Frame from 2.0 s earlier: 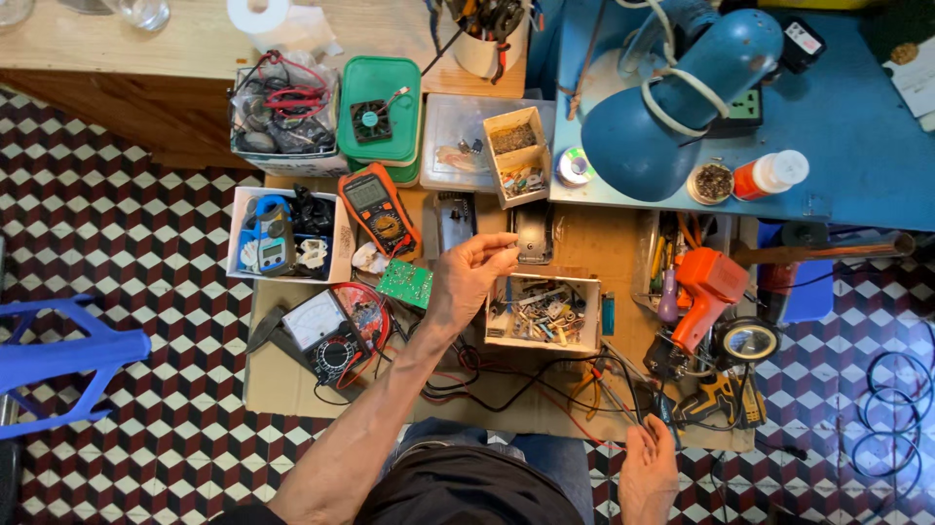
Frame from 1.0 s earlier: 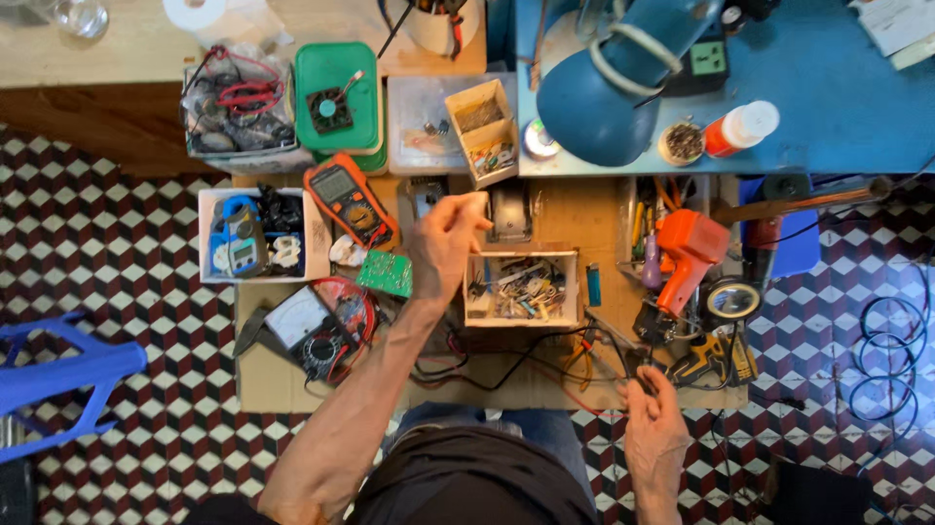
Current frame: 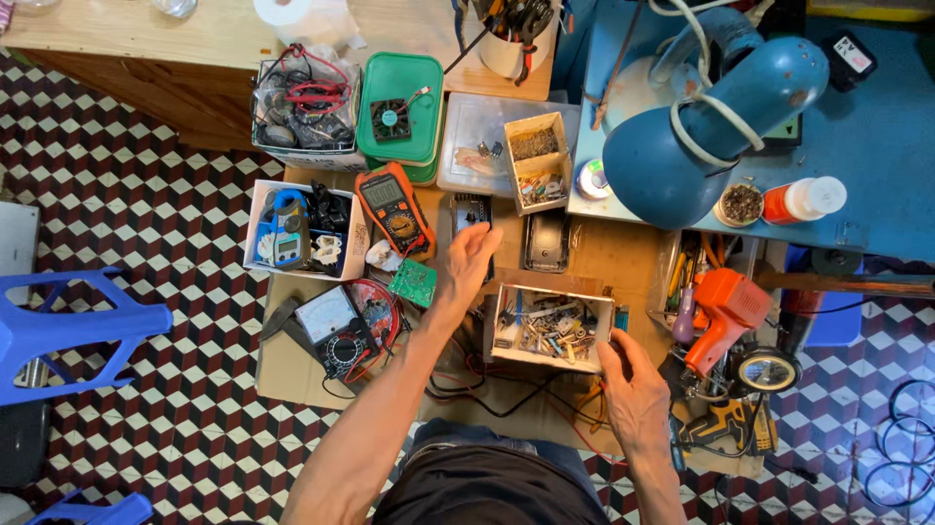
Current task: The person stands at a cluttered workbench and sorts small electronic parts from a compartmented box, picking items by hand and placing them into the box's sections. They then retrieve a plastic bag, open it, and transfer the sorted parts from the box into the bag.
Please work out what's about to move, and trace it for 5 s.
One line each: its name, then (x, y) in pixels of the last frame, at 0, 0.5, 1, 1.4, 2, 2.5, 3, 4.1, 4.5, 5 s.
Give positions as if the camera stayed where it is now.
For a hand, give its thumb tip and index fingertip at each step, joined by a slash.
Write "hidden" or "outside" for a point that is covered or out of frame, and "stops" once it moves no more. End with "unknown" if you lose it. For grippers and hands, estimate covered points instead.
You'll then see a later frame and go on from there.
small two-compartment parts box: (538, 163) (538, 163) (519, 228) (543, 279) (538, 267) (527, 250) (538, 246) (525, 256) stops
left hand: (500, 228)/(489, 221) (531, 195)/(524, 196) (520, 300)/(507, 266) (537, 298)/(532, 269) (540, 291)/(517, 262) (535, 275)/(498, 260) (547, 269)/(512, 243) (526, 280)/(510, 244) (512, 277)/(500, 246) (509, 281)/(493, 243)
right hand: (605, 345)/(615, 331) (652, 394)/(654, 382) (556, 282)/(568, 247) (590, 330)/(604, 295) (543, 306)/(548, 294) (526, 296)/(530, 287) (536, 309)/(531, 302) (567, 325)/(557, 304) (583, 341)/(576, 321) (565, 342)/(559, 313)

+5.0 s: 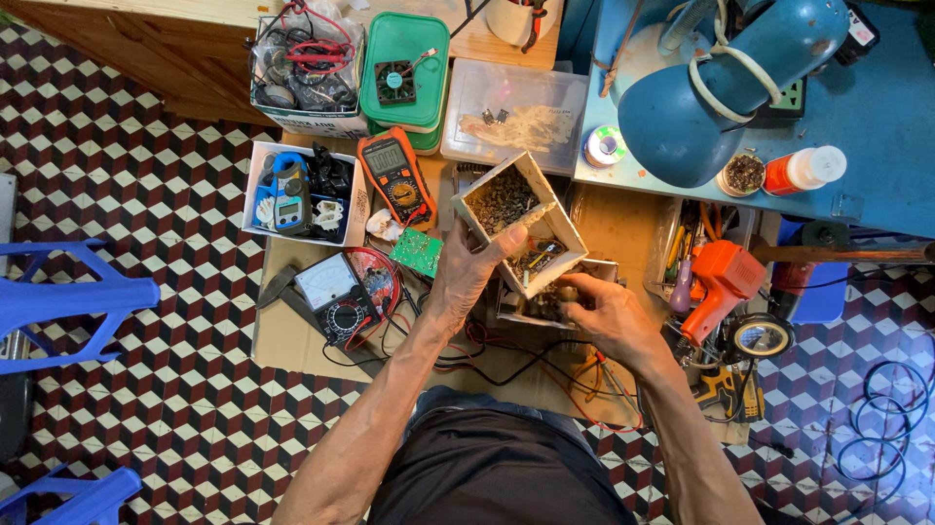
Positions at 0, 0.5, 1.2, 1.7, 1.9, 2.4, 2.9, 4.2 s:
small two-compartment parts box: (520, 225) (527, 222) (543, 215) (536, 224) (536, 226) (535, 238) (535, 238) (528, 240)
left hand: (517, 235)/(498, 203) (533, 248)/(508, 212) (537, 235)/(525, 195) (535, 246)/(519, 202) (534, 248)/(519, 202) (537, 254)/(519, 214) (534, 255)/(516, 220) (524, 246)/(507, 220)
right hand: (566, 305)/(560, 279) (544, 263)/(538, 240) (534, 262)/(532, 257) (528, 283)/(531, 280) (532, 291)/(526, 277) (571, 311)/(567, 296) (558, 302)/(552, 278) (586, 321)/(584, 302)

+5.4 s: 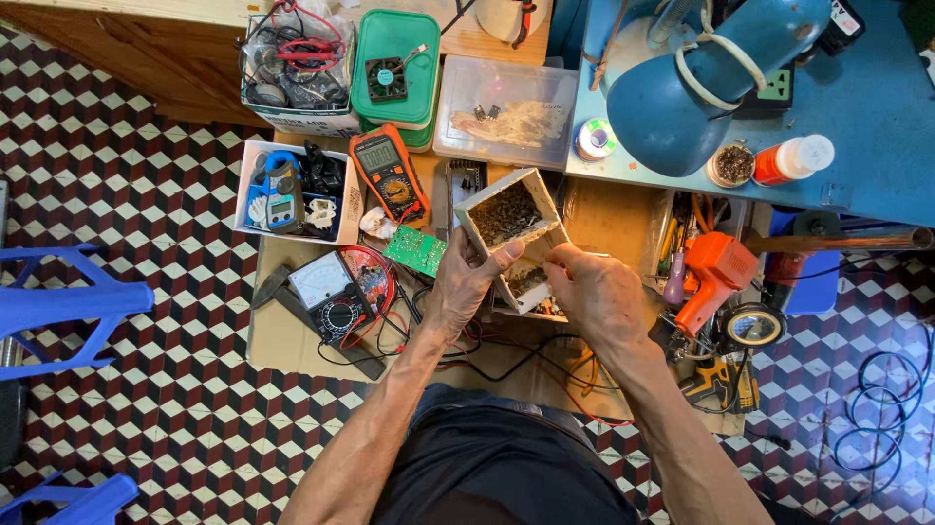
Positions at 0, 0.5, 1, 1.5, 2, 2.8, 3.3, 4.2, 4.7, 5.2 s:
small two-compartment parts box: (516, 236) (520, 233) (524, 231) (503, 235) (488, 251) (505, 248) (528, 242) (527, 233) (518, 229) (508, 234)
left hand: (514, 249)/(495, 227) (523, 248)/(503, 223) (528, 248)/(508, 222) (491, 242)/(476, 215) (473, 264)/(465, 231) (491, 258)/(487, 226) (520, 246)/(517, 219) (519, 234)/(512, 204) (505, 226)/(499, 204) (489, 234)/(484, 205)
right hand: (547, 266)/(551, 259) (538, 276)/(538, 271) (541, 275)/(549, 273) (572, 285)/(573, 275) (532, 292)/(530, 277) (521, 300)/(500, 279) (516, 299)/(510, 291) (534, 308)/(519, 294) (557, 305)/(550, 287) (568, 301)/(572, 286)

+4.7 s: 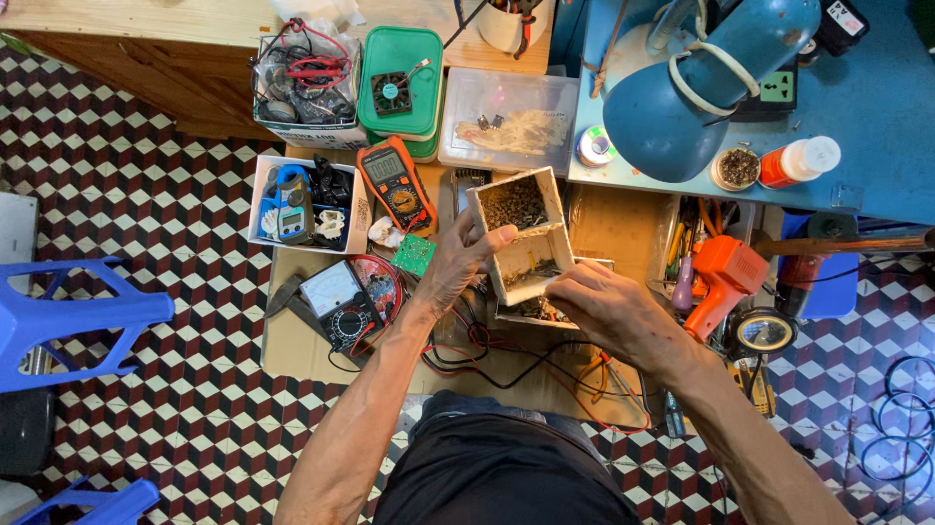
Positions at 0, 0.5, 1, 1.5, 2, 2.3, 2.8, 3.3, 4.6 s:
small two-compartment parts box: (522, 236) (511, 241) (524, 243) (517, 246) (517, 248) stops
left hand: (507, 234)/(503, 212) (491, 242)/(488, 213) (525, 254)/(507, 221) (511, 246)/(499, 221) (505, 248)/(497, 224) (504, 251)/(493, 228) stops
right hand: (560, 312)/(553, 294) (572, 307)/(575, 293) (551, 283)/(563, 284) (565, 269)/(558, 267) (610, 289)/(592, 295) (615, 297)/(594, 301) (601, 306)/(594, 307) (608, 296)/(596, 297) (627, 291)/(626, 287)

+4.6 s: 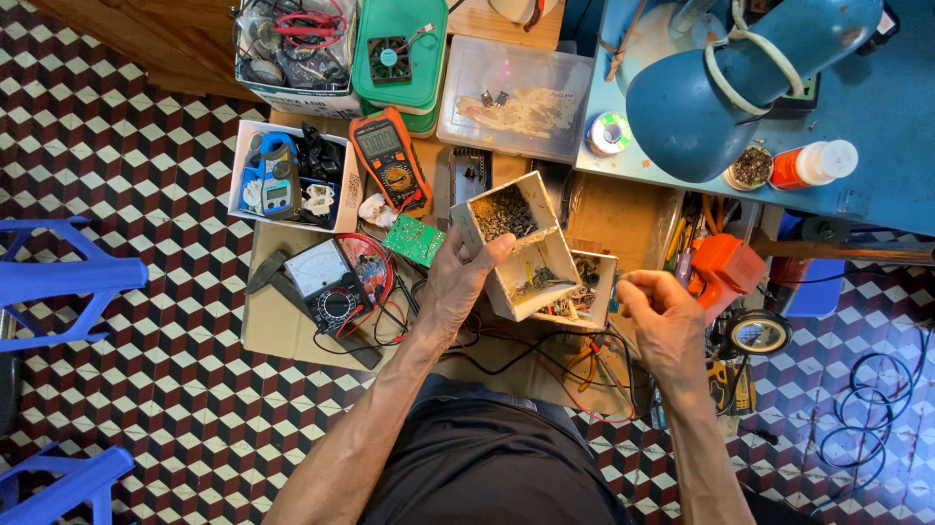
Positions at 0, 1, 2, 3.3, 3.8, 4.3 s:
small two-compartment parts box: (517, 245) (530, 241) (534, 239) (520, 253) (527, 255) (547, 252)
left hand: (507, 243)/(494, 221) (535, 250)/(512, 224) (535, 240)/(511, 223) (509, 248)/(501, 225) (526, 258)/(507, 228) (550, 265)/(509, 235)
right hand: (625, 287)/(624, 282) (554, 284)/(558, 282) (570, 275)/(576, 269) (615, 300)/(604, 302) (566, 294)/(572, 284) (577, 291)/(576, 289)

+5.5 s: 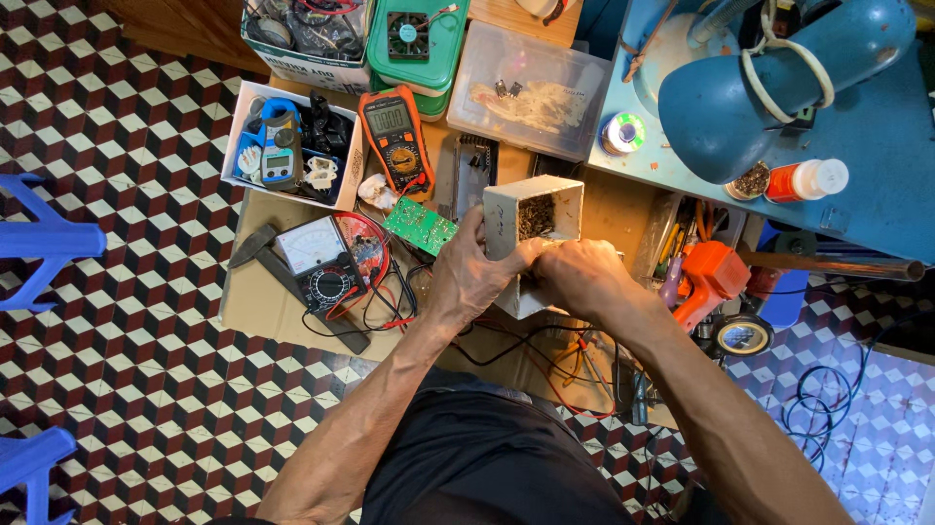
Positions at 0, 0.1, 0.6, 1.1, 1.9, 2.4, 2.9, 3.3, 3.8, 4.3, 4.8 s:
small two-compartment parts box: (533, 241) (533, 240) (518, 234) (523, 230) (523, 213) (510, 175) (549, 164) stops
left hand: (539, 248)/(504, 214) (538, 249)/(505, 216) (513, 232)/(491, 206) (518, 230)/(499, 204) (506, 206)/(498, 186) (487, 175)/(483, 156) (530, 170)/(525, 141) (538, 169)/(527, 137) (534, 179)/(529, 149) (547, 180)/(528, 147) (546, 178)/(530, 150)
right hand: (539, 286)/(552, 279) (544, 286)/(549, 277) (557, 269)/(565, 268) (528, 276)/(540, 271) (575, 264)/(578, 272) (572, 280)/(571, 274) (549, 231)/(528, 224) (563, 234)/(562, 227) (543, 221)/(540, 208) (522, 218)/(531, 214) (532, 214)/(542, 217)

